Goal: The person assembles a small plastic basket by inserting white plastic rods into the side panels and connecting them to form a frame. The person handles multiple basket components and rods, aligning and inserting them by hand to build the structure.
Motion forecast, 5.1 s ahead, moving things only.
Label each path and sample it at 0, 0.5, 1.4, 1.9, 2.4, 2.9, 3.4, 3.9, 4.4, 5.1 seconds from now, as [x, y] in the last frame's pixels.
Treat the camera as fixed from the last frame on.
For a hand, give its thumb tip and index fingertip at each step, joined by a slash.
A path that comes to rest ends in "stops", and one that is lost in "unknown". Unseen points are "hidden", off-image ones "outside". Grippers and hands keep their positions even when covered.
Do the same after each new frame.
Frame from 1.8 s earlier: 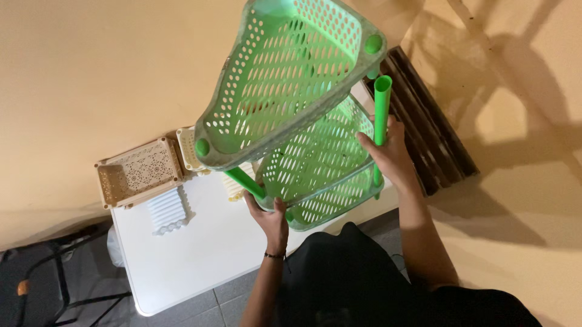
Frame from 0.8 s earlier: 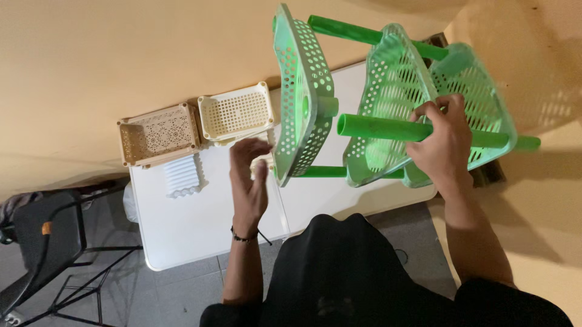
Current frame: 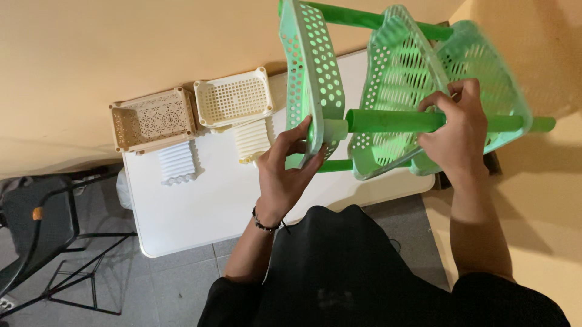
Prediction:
green three-tier plastic rack: [400, 95] [395, 97] [382, 109] [385, 110] [373, 111] [379, 120] [410, 128] [389, 128] [380, 138] [344, 140]
left hand: [323, 150]/[306, 117] [325, 151]/[308, 127] [283, 109]/[286, 57] [281, 109]/[292, 65] [284, 120]/[289, 76] [280, 76]/[269, 46] [331, 69]/[324, 67] [333, 99]/[325, 96] [361, 152]/[336, 132] [331, 143]/[311, 138]
right hand: [423, 122]/[426, 113] [420, 123]/[420, 116] [405, 130]/[404, 111] [397, 131]/[397, 114] [394, 132]/[399, 119] [445, 97]/[453, 89] [458, 82]/[457, 77] [527, 95]/[518, 88] [504, 51]/[490, 32] [360, 87]/[350, 72]

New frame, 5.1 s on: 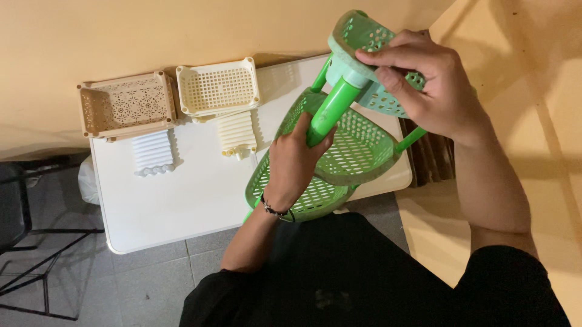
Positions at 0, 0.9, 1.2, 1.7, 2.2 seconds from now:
green three-tier plastic rack: [350, 127] [355, 138] [374, 127] [354, 109] [356, 105]
left hand: [333, 131]/[313, 127] [347, 150]/[335, 126] [340, 139]/[327, 121] [297, 117]/[289, 110] [290, 113]/[284, 104]
right hand: [373, 72]/[363, 57] [352, 28]/[338, 31] [420, 26]/[417, 26] [541, 67]/[501, 66] [506, 56]/[462, 43]

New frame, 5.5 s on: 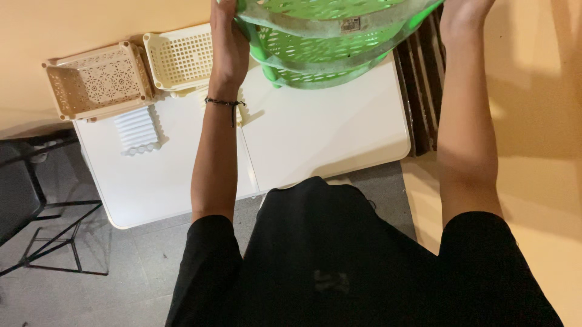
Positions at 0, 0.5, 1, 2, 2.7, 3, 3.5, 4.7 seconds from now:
green three-tier plastic rack: [332, 38] [339, 38] [341, 31] [346, 34] stops
left hand: [225, 2]/outside [240, 3]/outside [232, 6]/outside [285, 149]/[273, 124] [231, 161]/[213, 140] [227, 166]/[210, 146] [198, 121]/[191, 106] [183, 87]/[177, 80]

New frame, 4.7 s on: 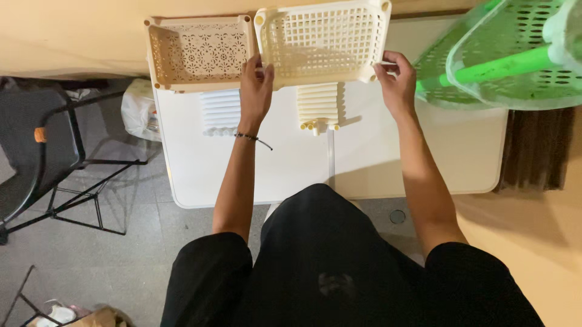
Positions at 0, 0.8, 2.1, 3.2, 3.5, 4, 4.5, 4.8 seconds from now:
cream lattice basket: [322, 43] [320, 110] [335, 138] [370, 99] [409, 66] [358, 54] [317, 54] [314, 52]
cream lattice basket: [320, 80] [312, 109] [322, 109] [289, 93] [315, 101] [283, 123] [248, 130] [241, 126]
left hand: [270, 67]/[261, 56] [259, 95]/[268, 77] [340, 129]/[328, 135] [308, 141]/[295, 149] [292, 166]/[301, 160] [265, 185]/[277, 178] [258, 188]/[264, 182] [256, 184]/[262, 176]
right hand: [375, 66]/[379, 57] [367, 156]/[374, 150] [340, 144]/[347, 141] [402, 105]/[408, 104] [429, 79]/[430, 78] [404, 59]/[409, 56] [364, 47]/[369, 38] [355, 50]/[360, 45]

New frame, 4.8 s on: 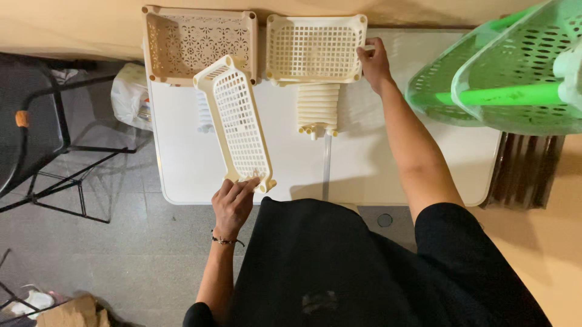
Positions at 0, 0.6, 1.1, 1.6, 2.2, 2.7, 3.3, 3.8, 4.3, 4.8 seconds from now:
cream lattice basket: [316, 48] [315, 48] [321, 65] stops
cream lattice basket: [236, 123] [233, 117] [288, 105] [323, 109] [331, 123] [310, 142] [266, 177] [285, 174] [301, 172] [313, 169]
short cream plastic rod: [332, 132] [332, 132] [332, 132] [332, 132] [332, 132] [335, 128] [339, 125] [350, 108] [351, 137] [346, 165]
left hand: [250, 184]/[257, 177] [248, 178]/[254, 171] [272, 171]/[283, 167] [256, 151]/[245, 131] [263, 148]/[264, 143] [263, 149]/[248, 131] [254, 176]/[230, 156] [281, 177]/[257, 146] [305, 187]/[286, 145] [322, 194]/[300, 155]
right hand: [357, 49]/[362, 44] [356, 44]/[359, 37] [363, 23]/[343, 45] [372, 93]/[365, 86] [384, 131]/[381, 115] [359, 153]/[364, 129] [334, 131]/[341, 120] [360, 111]/[354, 104] [354, 146]/[352, 134] [351, 172]/[362, 160]

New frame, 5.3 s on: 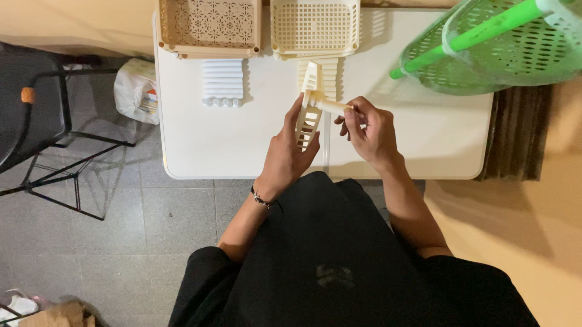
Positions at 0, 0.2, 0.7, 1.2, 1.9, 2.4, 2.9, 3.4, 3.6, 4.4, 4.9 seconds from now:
cream lattice basket: [309, 109] [308, 104] [305, 97] [304, 94] [315, 122] [317, 82] [303, 89] [303, 99] [304, 99] [261, 111] [263, 112]
short cream plastic rod: [335, 107] [337, 109] [335, 109] [336, 111] [323, 98] [338, 31] [328, 49] [326, 63] [325, 64] [272, 69] [277, 71]
left hand: [317, 136]/[298, 93] [318, 138]/[302, 94] [317, 139]/[305, 94] [315, 138]/[311, 96] [316, 133]/[296, 83] [318, 135]/[292, 84] [307, 132]/[285, 115] [307, 135]/[286, 119] [309, 134]/[287, 118] [269, 125]/[254, 119] [270, 130]/[259, 122]
right hand: [346, 107]/[345, 114] [353, 102]/[350, 127] [345, 101]/[343, 121] [348, 100]/[342, 128] [349, 95]/[328, 97] [343, 97]/[312, 97] [339, 74]/[352, 47] [328, 70]/[331, 60] [328, 68]/[328, 63] [312, 111]/[321, 104] [313, 108]/[321, 107]

